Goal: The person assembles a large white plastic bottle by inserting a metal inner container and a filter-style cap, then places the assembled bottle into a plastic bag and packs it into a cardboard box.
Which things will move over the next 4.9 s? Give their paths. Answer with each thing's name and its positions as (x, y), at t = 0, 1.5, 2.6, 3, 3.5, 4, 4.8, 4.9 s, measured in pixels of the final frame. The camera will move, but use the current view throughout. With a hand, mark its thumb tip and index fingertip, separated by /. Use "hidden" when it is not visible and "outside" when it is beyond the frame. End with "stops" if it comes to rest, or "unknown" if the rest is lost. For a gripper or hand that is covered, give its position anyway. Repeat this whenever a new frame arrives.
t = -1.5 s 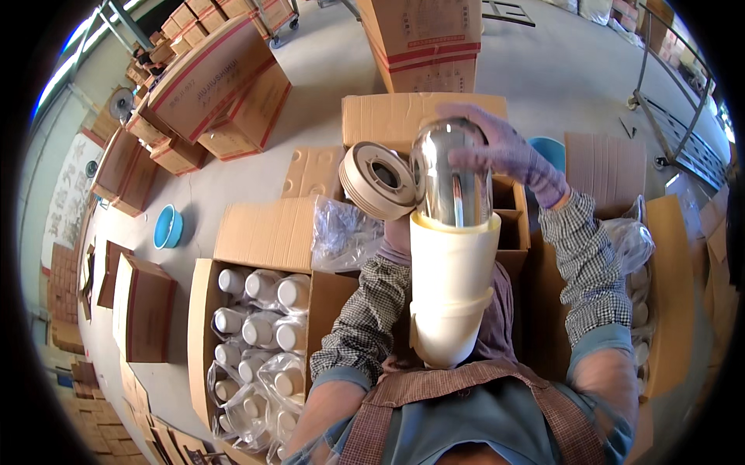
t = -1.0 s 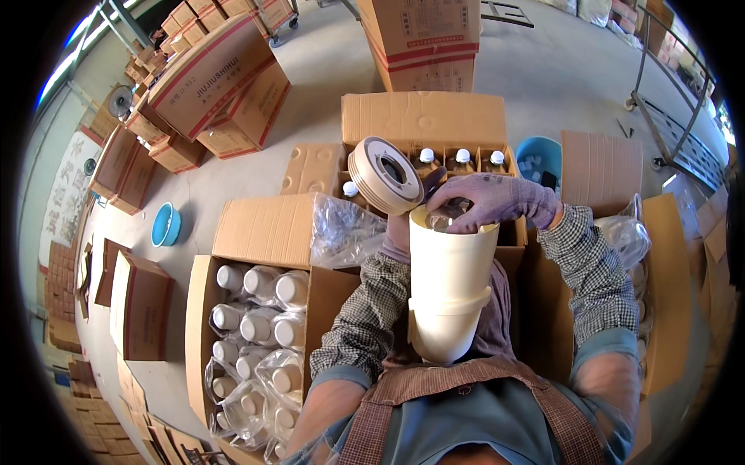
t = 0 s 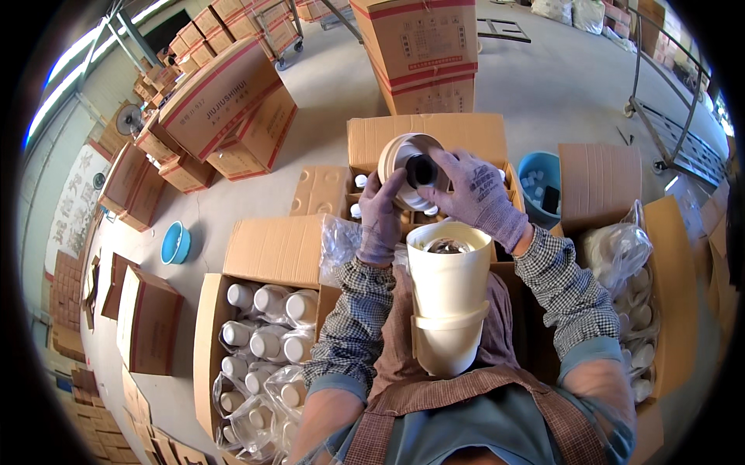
beige round screw cap: (416, 170) (448, 226) (434, 232) (444, 229) (442, 230) (434, 233) (460, 232) (440, 236)
left hand: (398, 171)/(399, 162) (414, 250)/(431, 217) (407, 215)/(424, 208) (391, 206)/(408, 195) (408, 208)/(427, 194) (411, 201)/(445, 208) (420, 213)/(429, 196) (405, 193)/(431, 191)
right hand: (425, 188)/(441, 160) (477, 247)/(462, 218) (466, 244)/(446, 226) (487, 228)/(465, 206) (477, 229)/(458, 212) (450, 277)/(445, 238) (491, 213)/(466, 203) (473, 245)/(454, 216)

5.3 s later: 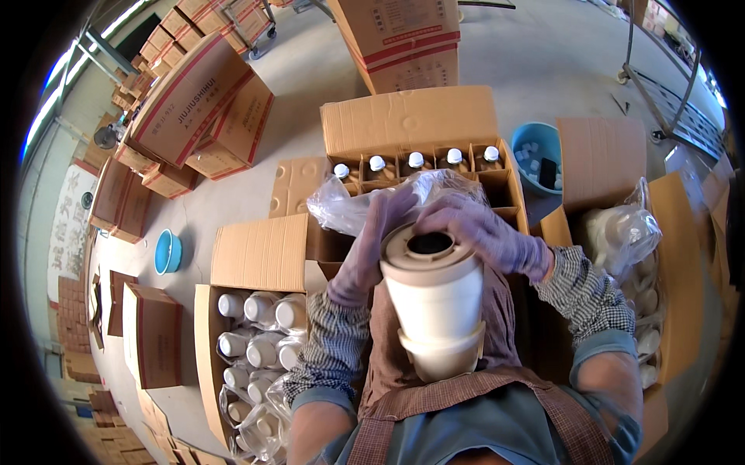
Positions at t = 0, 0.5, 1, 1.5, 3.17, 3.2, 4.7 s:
cream plastic bottle shell: (438, 320) (442, 314) (436, 319) (440, 315) (441, 316) (441, 316) (625, 262)
clear plastic bag: (348, 207) (348, 207) (348, 207) (348, 207) (379, 205) (377, 209) (606, 240)
left hand: (373, 195)/(411, 190) (432, 174)/(446, 185) (474, 207)/(463, 205) (426, 195)/(433, 193) (369, 264)/(377, 250) (367, 267)/(374, 254) (645, 387)/(654, 379)
right hand: (453, 228)/(425, 232) (449, 247)/(422, 244) (453, 247)/(427, 240) (448, 241)/(419, 240) (471, 212)/(471, 203) (477, 211)/(479, 202) (576, 311)/(589, 288)

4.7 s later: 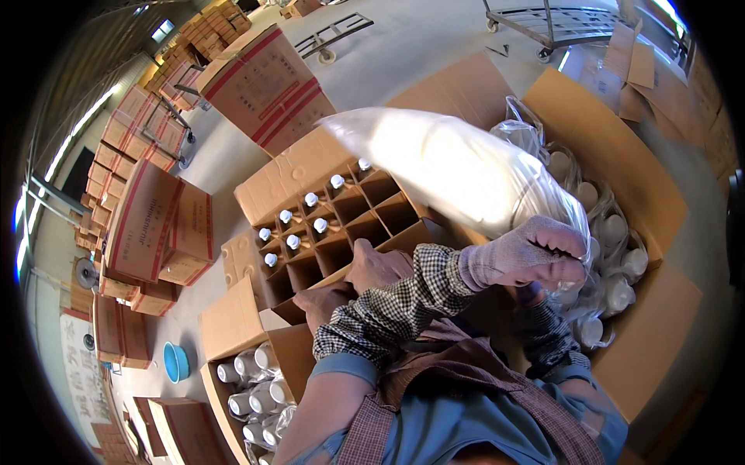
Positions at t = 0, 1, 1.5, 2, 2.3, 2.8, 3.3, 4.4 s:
white plastic bottle shell: (241, 403) (241, 403) (241, 403) (241, 403) (243, 405) (183, 406) (264, 360) (240, 310)
white round screw cap: hidden hidden hidden hidden hidden hidden (233, 331) (231, 278)
clear plastic bag: hidden hidden (240, 412) (267, 402) (263, 405) (207, 400) (310, 338) (188, 263)
left hand: (562, 275)/(575, 260) (338, 283)/(347, 280) (269, 405)/(271, 402) (272, 407)/(266, 411) (260, 408)/(260, 408) (182, 400)/(182, 399) (351, 416)/(357, 402) (151, 268)/(150, 239)
right hand: (480, 248)/(486, 222) (492, 160)/(488, 146) (474, 145)/(471, 132) (416, 236)/(415, 228) (407, 238)/(408, 228) (277, 314)/(283, 317) (279, 340)/(271, 316) (271, 233)/(271, 227)

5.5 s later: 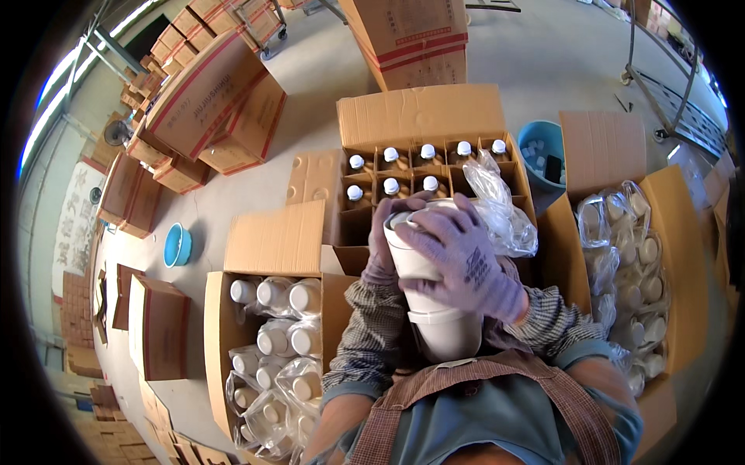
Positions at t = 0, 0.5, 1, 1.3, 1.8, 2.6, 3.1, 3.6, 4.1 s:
white round screw cap: (417, 219) (431, 209) (374, 173) (378, 185) (346, 145) (368, 178) (393, 173) (391, 153) (400, 152)
shiny silver inner container: (431, 187) (431, 187) (431, 187) (432, 190) (410, 136) (437, 217) stops
left hand: (389, 200)/(423, 202) (378, 222)/(385, 182) (369, 189)/(360, 171) (371, 198)/(394, 194) (374, 160)/(401, 139) (395, 187)/(426, 175) (363, 179)/(380, 166) (374, 157)/(373, 146) (387, 162)/(382, 147)
right hand: (409, 284)/(405, 231) (469, 202)/(457, 179) (418, 154)/(420, 149) (429, 198)/(424, 180) (447, 226)/(397, 197) (451, 230)/(427, 213) (447, 241)/(416, 224) (403, 171)/(415, 139) (414, 151)/(433, 153)

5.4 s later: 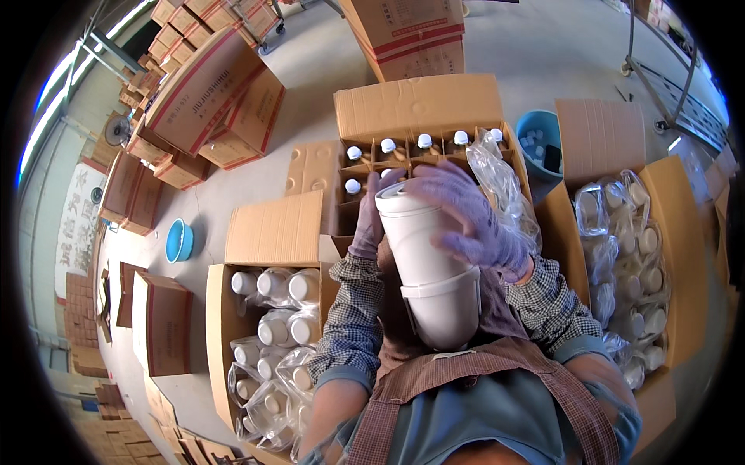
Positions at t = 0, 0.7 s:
white round screw cap: (407, 193) (423, 189)
left hand: (372, 175)/(396, 167) (371, 175)/(373, 158)
right hand: (437, 219)/(421, 182) (465, 173)/(444, 152)

